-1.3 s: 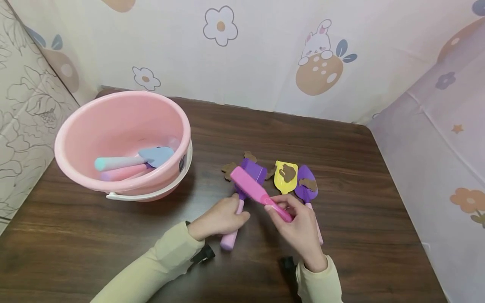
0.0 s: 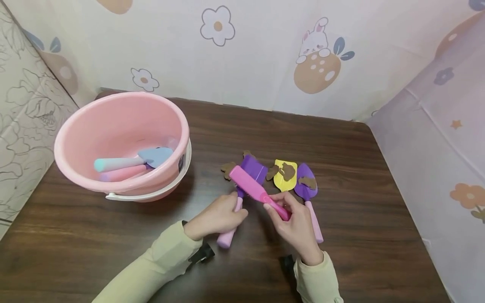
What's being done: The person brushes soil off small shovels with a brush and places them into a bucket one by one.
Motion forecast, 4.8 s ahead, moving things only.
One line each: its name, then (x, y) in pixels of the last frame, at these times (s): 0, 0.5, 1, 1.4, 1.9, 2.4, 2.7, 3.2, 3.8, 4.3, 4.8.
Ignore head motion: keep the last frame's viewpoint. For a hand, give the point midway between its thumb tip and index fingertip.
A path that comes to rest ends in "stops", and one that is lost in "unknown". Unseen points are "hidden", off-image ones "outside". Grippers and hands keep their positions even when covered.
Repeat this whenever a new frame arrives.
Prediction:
pink scrub brush: (258, 192) (288, 178) (258, 198) (276, 193) (283, 193) (297, 180) (304, 181) (303, 184) (299, 186) stops
purple square shovel with pink handle: (240, 196) (237, 195) (242, 191) (246, 199) (243, 195) (243, 204) (239, 200) (219, 187) (144, 144) (116, 146) hidden
left hand: (249, 211) (246, 212) (252, 206) (254, 218) (251, 212) (250, 220) (246, 219) (221, 203) (152, 160) (119, 154) unknown
right hand: (276, 206) (301, 190) (277, 210) (289, 202) (294, 203) (305, 195) (312, 192) (310, 195) (309, 197) stops

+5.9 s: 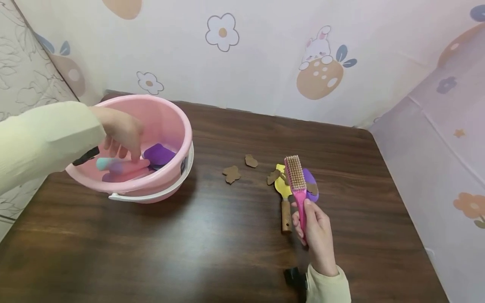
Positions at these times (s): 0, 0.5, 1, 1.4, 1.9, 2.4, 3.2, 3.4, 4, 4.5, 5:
pink scrub brush: (299, 193) (307, 194) (313, 193) (315, 194) (315, 197) (311, 196) (285, 198) (279, 204) (283, 193) (294, 186) (267, 198)
yellow shovel with wooden handle: (285, 197) (285, 197) (285, 197) (285, 197) (287, 197) (276, 196) (256, 200) (255, 200) (250, 202) stops
rounded brown soil piece: (288, 176) (288, 176) (288, 176) (288, 176) (288, 176) (284, 180) (274, 176) (270, 174) (262, 148) (255, 124) (255, 124)
left hand: (143, 158) (196, 131) (245, 210) (277, 213) (299, 214) (288, 211) (266, 208) (264, 210) (258, 215) stops
right hand: (309, 204) (316, 204) (321, 204) (323, 206) (323, 208) (320, 207) (300, 214) (295, 218) (297, 208) (308, 199) (282, 213)

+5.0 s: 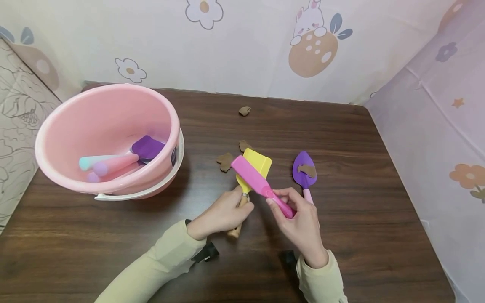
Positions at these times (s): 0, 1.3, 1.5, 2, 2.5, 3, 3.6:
pink scrub brush: (262, 187) (293, 174) (292, 175) (268, 195) (298, 178) (275, 190) (306, 166)
yellow shovel with wooden handle: (246, 193) (247, 195) (246, 193) (249, 190) (250, 196) (247, 183) (244, 178)
left hand: (254, 207) (254, 210) (255, 209) (264, 206) (259, 211) (260, 198) (256, 192)
right hand: (279, 201) (307, 188) (308, 189) (282, 205) (307, 193) (287, 199) (307, 181)

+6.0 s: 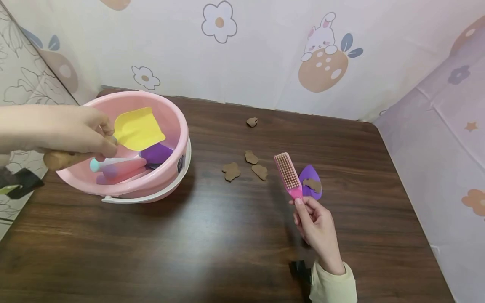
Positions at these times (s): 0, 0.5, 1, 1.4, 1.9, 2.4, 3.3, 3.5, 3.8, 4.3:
pink scrub brush: (294, 189) (290, 191) (290, 193) (288, 195) (294, 195) (307, 191) (336, 198) (343, 201) (346, 204) (323, 198)
yellow shovel with wooden handle: (112, 140) (126, 144) (139, 148) (145, 159) stops
purple pointed trowel with pink handle: (311, 195) (311, 195) (311, 195) (311, 195) (311, 195) (311, 195) (314, 204) (312, 205) (310, 205) (279, 201)
elongated brown soil piece: (312, 185) (312, 185) (312, 185) (312, 185) (312, 185) (312, 185) (312, 185) (315, 185) (315, 188) (286, 182)
right hand: (302, 204) (298, 206) (298, 207) (298, 210) (304, 209) (314, 206) (345, 212) (351, 214) (355, 216) (335, 210)

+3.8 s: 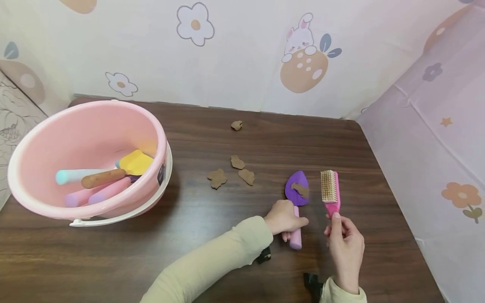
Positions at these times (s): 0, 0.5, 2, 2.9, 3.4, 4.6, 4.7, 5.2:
pink scrub brush: (332, 205) (308, 200) (280, 181) (285, 181) (254, 196) (297, 184) (295, 184) (254, 210)
purple pointed trowel with pink handle: (296, 208) (264, 206) (222, 209) (227, 214) (231, 215) (227, 218) (227, 216) (234, 213)
elongated brown soil piece: (300, 190) (271, 186) (236, 152) (241, 160) stops
left hand: (308, 226) (276, 223) (234, 226) (238, 232) (242, 231) (239, 234) (239, 233) (246, 230)
right hand: (340, 216) (321, 212) (292, 194) (298, 194) (272, 207) (303, 198) (303, 199) (270, 220)

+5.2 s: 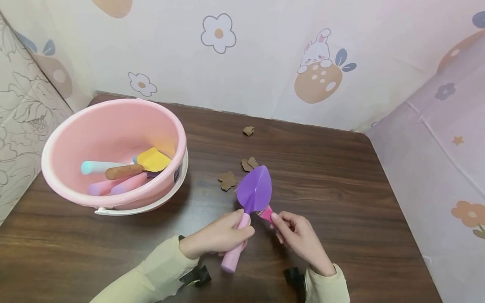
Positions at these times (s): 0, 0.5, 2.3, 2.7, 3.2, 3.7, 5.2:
pink scrub brush: (265, 213) (298, 198) (296, 199) (296, 201) (294, 202) (293, 203) hidden
purple pointed trowel with pink handle: (247, 215) (239, 220) (107, 155) (121, 156) (134, 159) stops
left hand: (258, 232) (249, 241) (105, 158) (120, 158) (130, 157) (126, 152) unknown
right hand: (280, 224) (308, 213) (304, 213) (305, 214) stops

